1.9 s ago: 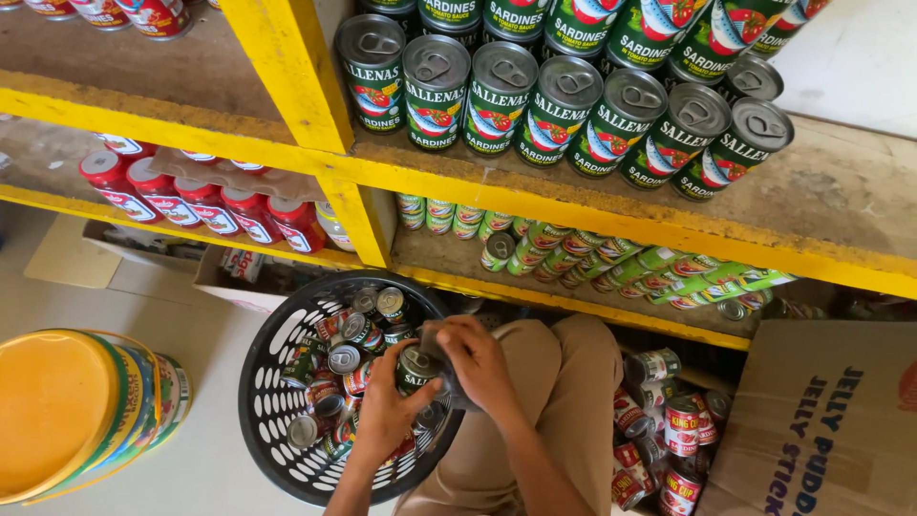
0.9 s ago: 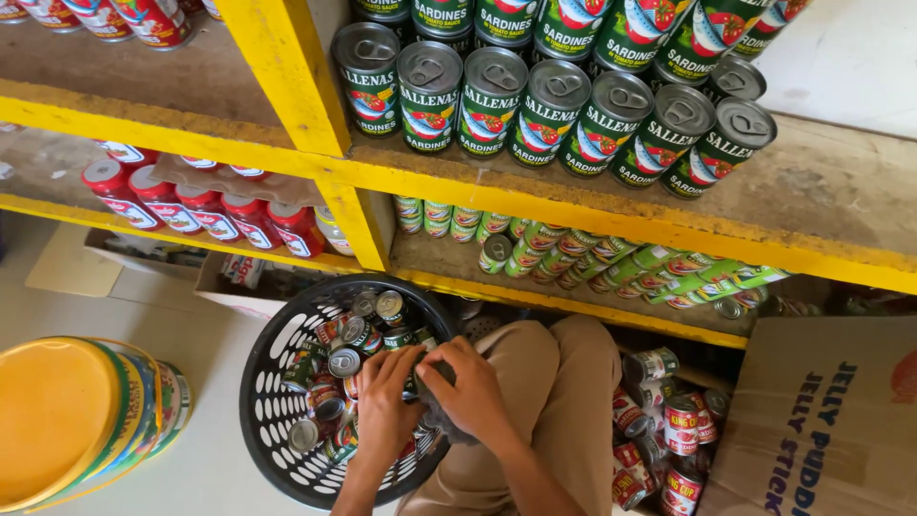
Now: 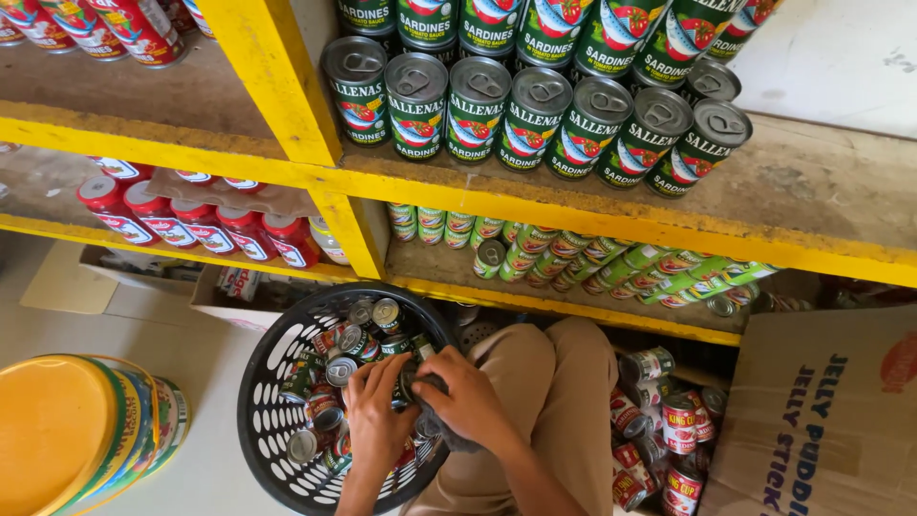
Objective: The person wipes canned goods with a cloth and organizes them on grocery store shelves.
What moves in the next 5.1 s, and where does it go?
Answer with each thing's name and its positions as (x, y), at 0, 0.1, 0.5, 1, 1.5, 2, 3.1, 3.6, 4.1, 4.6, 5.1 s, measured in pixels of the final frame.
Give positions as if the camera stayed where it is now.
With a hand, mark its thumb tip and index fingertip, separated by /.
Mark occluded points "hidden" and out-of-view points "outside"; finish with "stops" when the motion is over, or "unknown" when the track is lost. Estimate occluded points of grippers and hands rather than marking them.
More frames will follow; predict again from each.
green Sallenas sardine can: (407, 384) (406, 383) (393, 379) (373, 379) (393, 380) (405, 383) (412, 383) (409, 380) (401, 389) (400, 394) (429, 388)
gray wiping cloth: (441, 420) (442, 421) (441, 398) (417, 414) (412, 363) (425, 407) (433, 432) (431, 415) (426, 406) (426, 420) (443, 428)
left hand: (412, 407)/(404, 354) (413, 406)/(407, 354) (417, 389)/(389, 352) (361, 369)/(363, 355) (382, 374)/(390, 364) (405, 381)/(395, 362) (401, 380)/(388, 362) (424, 382)/(390, 367) (394, 379)/(395, 379) (394, 380)/(392, 377) (425, 383)/(402, 360)
right hand: (415, 388)/(423, 378) (413, 392)/(418, 379) (439, 353)/(442, 346) (409, 371)/(402, 346) (416, 365)/(412, 341) (436, 366)/(431, 349) (449, 356)/(416, 364) (448, 364)/(427, 352) (438, 359)/(419, 350) (427, 370)/(419, 347) (459, 355)/(425, 366)

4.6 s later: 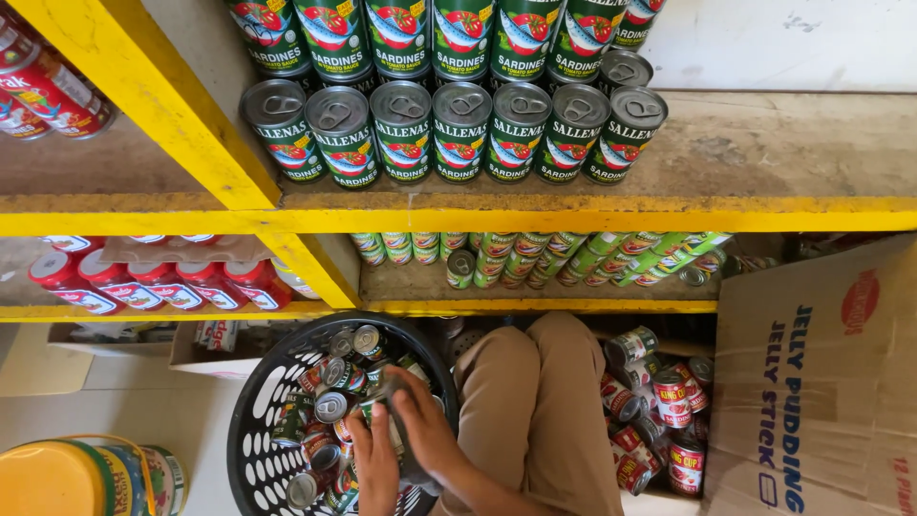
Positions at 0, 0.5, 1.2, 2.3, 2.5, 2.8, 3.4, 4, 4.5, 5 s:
green Sallenas sardine can: (381, 421) (406, 412) (391, 408) (363, 409) (361, 402) (357, 404) (327, 389) (328, 366) (539, 232) outside
gray wiping cloth: (407, 444) (428, 449) (424, 450) (409, 474) (408, 471) (409, 460) (386, 431) (375, 419) stops
left hand: (372, 409)/(371, 406) (401, 407)/(376, 387) (420, 407)/(380, 391) (385, 404)/(344, 386) (389, 402)/(346, 382) (388, 401)/(345, 381) (341, 381)/(313, 373) (372, 359)/(322, 346) (571, 277)/(500, 197) (699, 58)/outside
right hand: (401, 393)/(392, 372) (436, 372)/(403, 389) (423, 375)/(407, 375) (409, 402)/(394, 388) (411, 406)/(396, 394) (417, 388)/(407, 392) (391, 390)/(395, 368) (406, 393)/(399, 351) (522, 288)/(536, 225) (626, 101)/(660, 66)

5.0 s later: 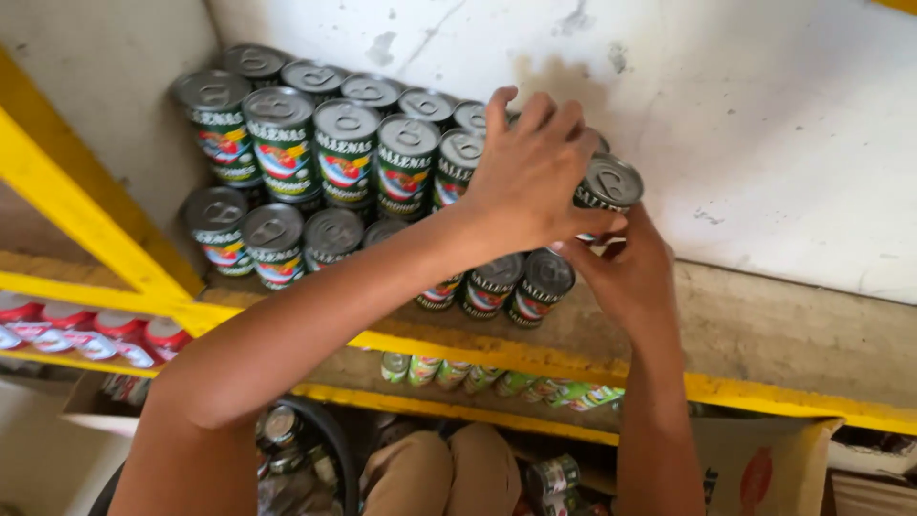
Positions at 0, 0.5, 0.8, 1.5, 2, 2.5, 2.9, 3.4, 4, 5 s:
green Sallenas sardine can: (602, 198) (581, 194) (574, 193) (578, 192) (575, 193) (564, 206) (564, 206) hidden hidden hidden
gray wiping cloth: outside outside outside outside outside outside outside outside (265, 464) (319, 453)
left hand: (616, 226)/(587, 145) (586, 227)/(551, 167) (576, 229)/(540, 169) (581, 232)/(545, 166) (580, 233)/(537, 172) (575, 226)/(542, 151) (386, 310)/(374, 286) (301, 433)/(292, 423) (285, 435)/(284, 435) (276, 426)/(247, 425)
right hand: (556, 242)/(592, 216) (537, 241)/(579, 221) (530, 242)/(576, 224) (532, 240)/(574, 218) (531, 243)/(582, 225) (547, 252)/(606, 197) (476, 354)/(483, 350) (301, 453)/(307, 439) (308, 451)/(320, 418) (381, 413)/(353, 405)

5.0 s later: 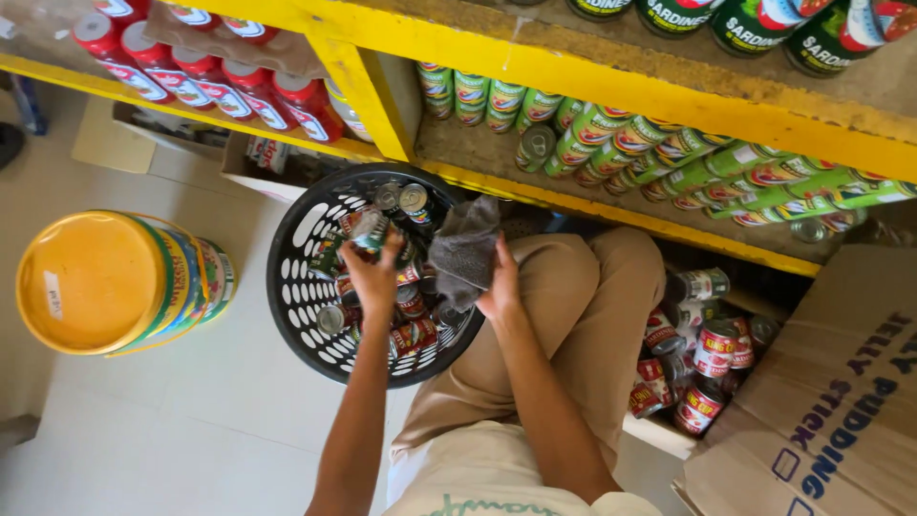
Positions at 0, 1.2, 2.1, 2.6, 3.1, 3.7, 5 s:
gray wiping cloth: (464, 252) (471, 266) (474, 241) (444, 248) (451, 249) (446, 270) (461, 256)
green Sallenas sardine can: (371, 234) (416, 265) (437, 262) (419, 266) (421, 263) (416, 258) (431, 267)
left hand: (394, 239)/(365, 236) (397, 259)/(427, 249) (434, 257)/(418, 238) (414, 265)/(398, 254) (416, 262)/(401, 248) (411, 263)/(402, 249) (430, 265)/(424, 248)
right hand: (499, 234)/(468, 225) (516, 235)/(465, 223) (482, 263)/(478, 245) (459, 243)/(454, 220) (458, 247)/(453, 240) (443, 269)/(460, 257) (462, 258)/(476, 238)

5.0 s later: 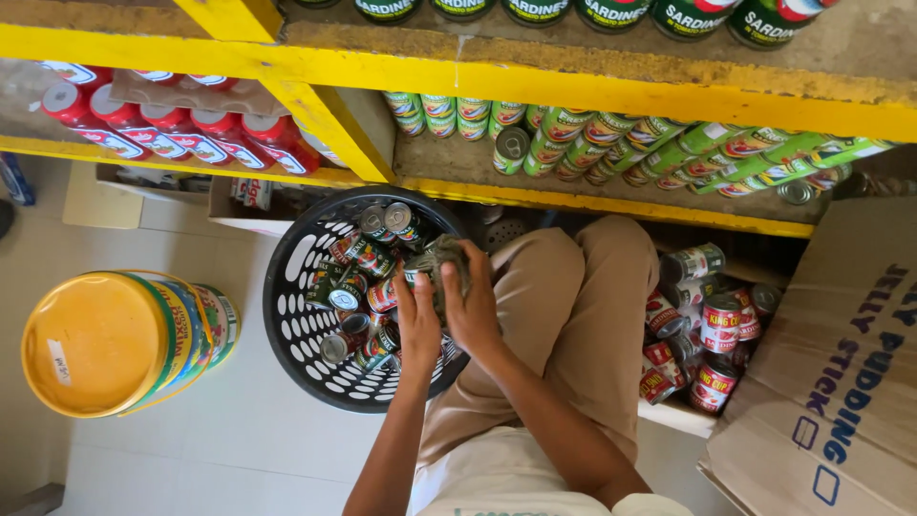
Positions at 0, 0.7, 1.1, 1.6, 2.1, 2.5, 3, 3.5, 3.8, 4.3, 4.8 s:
gray wiping cloth: (447, 265) (443, 257) (446, 267) (466, 275) (448, 272) (452, 268) (451, 254) (458, 267) (434, 283) (442, 276) (450, 252)
green Sallenas sardine can: (421, 280) (430, 292) (431, 290) (444, 287) (422, 284) (435, 295) (450, 299) (438, 285) (402, 276) (414, 282) (444, 292)
left hand: (419, 278)/(413, 261) (410, 285)/(405, 278) (414, 284)/(417, 273) (431, 287)/(428, 272) (420, 284)/(418, 271) (422, 287)/(415, 275) (436, 290)/(431, 277) (435, 287)/(421, 265) (394, 282)/(393, 269) (408, 287)/(404, 269) (433, 285)/(424, 267)
right hand: (448, 267)/(461, 246) (450, 252)/(448, 244) (455, 259)/(453, 243) (480, 255)/(467, 247) (450, 278)/(455, 257) (461, 260)/(455, 250) (481, 263)/(457, 265) (484, 264)/(469, 255) (428, 306)/(440, 273) (447, 286)/(450, 260) (479, 263)/(459, 259)

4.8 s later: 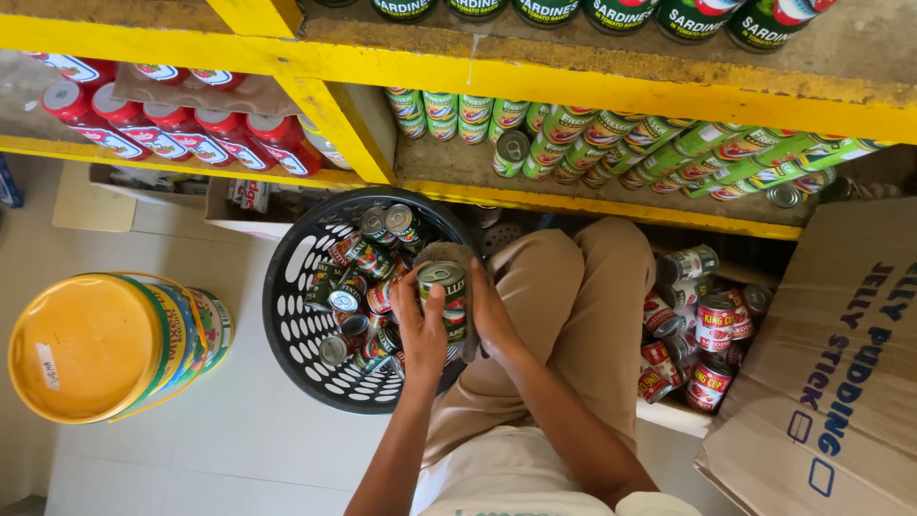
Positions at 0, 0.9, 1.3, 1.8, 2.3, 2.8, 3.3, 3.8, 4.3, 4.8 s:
gray wiping cloth: (450, 255) (448, 279) (461, 305) (455, 294) (451, 280) (458, 282) (478, 304) (479, 277) (458, 285) (460, 301)
green Sallenas sardine can: (444, 294) (415, 286) (436, 289) (432, 283) (420, 284) (433, 293) (458, 300) (443, 297) stops
left hand: (433, 287)/(424, 269) (424, 284)/(413, 267) (445, 290)/(419, 272) (443, 285)/(412, 265) (423, 286)/(412, 272) (422, 290)/(413, 267) (440, 294)/(438, 267) (458, 319)/(434, 270) (436, 313)/(423, 266) (438, 308)/(426, 267)
right hand: (479, 266)/(459, 261) (448, 291)/(456, 268) (465, 268)/(441, 273) (465, 266)/(460, 258) (447, 287)/(458, 267) (463, 273)/(449, 273) (490, 260)/(460, 259) (479, 277)/(484, 256) (447, 289)/(449, 269) (444, 308)/(447, 288)

